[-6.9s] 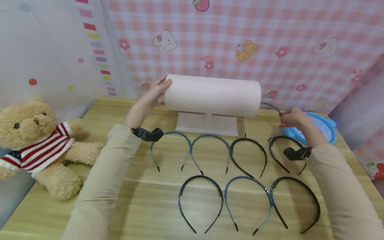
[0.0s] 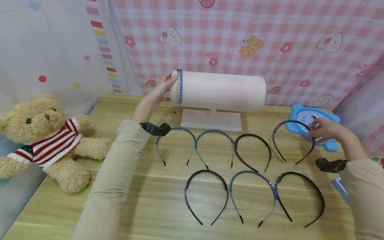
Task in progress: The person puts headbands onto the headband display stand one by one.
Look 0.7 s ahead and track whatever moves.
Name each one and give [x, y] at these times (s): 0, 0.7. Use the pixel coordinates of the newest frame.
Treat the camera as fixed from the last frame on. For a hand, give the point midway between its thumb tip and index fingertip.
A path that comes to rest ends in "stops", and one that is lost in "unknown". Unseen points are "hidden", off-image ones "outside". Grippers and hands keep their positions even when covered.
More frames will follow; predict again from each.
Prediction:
black headband with blue rhinestones: [292, 122] [282, 83]
right hand: [301, 130] [283, 100]

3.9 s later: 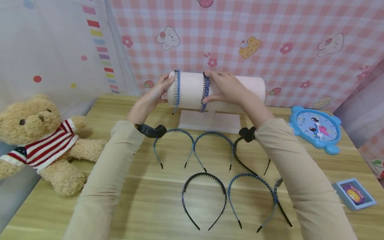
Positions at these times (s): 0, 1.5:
black headband with blue rhinestones: [206, 90] [187, 88]
right hand: [203, 88] [190, 83]

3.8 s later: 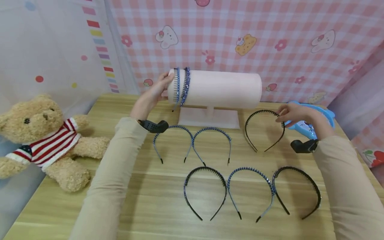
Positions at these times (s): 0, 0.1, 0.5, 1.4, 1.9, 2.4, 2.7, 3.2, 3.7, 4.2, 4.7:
black toothed headband: [264, 111] [267, 106] [271, 85] [260, 89] [260, 88] [248, 88] [238, 88] [222, 87] [208, 87] [197, 86] [195, 87]
right hand: [270, 117] [271, 113] [269, 95] [259, 77] [255, 83] [243, 86] [235, 86] [219, 85] [205, 83] [194, 83] [193, 82]

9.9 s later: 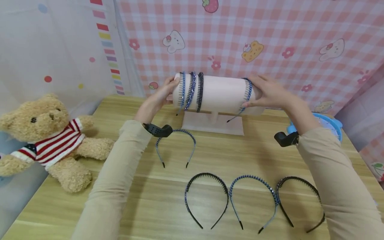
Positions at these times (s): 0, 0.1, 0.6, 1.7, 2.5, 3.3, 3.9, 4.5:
blue toothed headband: [248, 92] [244, 92] [225, 92] [210, 91] stops
blue toothed headband: [178, 131] [178, 131] [178, 131] [178, 131] [178, 131] [178, 130] [186, 128] [243, 125]
right hand: [239, 93] [236, 92] [219, 91] [208, 88] [260, 116] [196, 136] [200, 132] [253, 131]

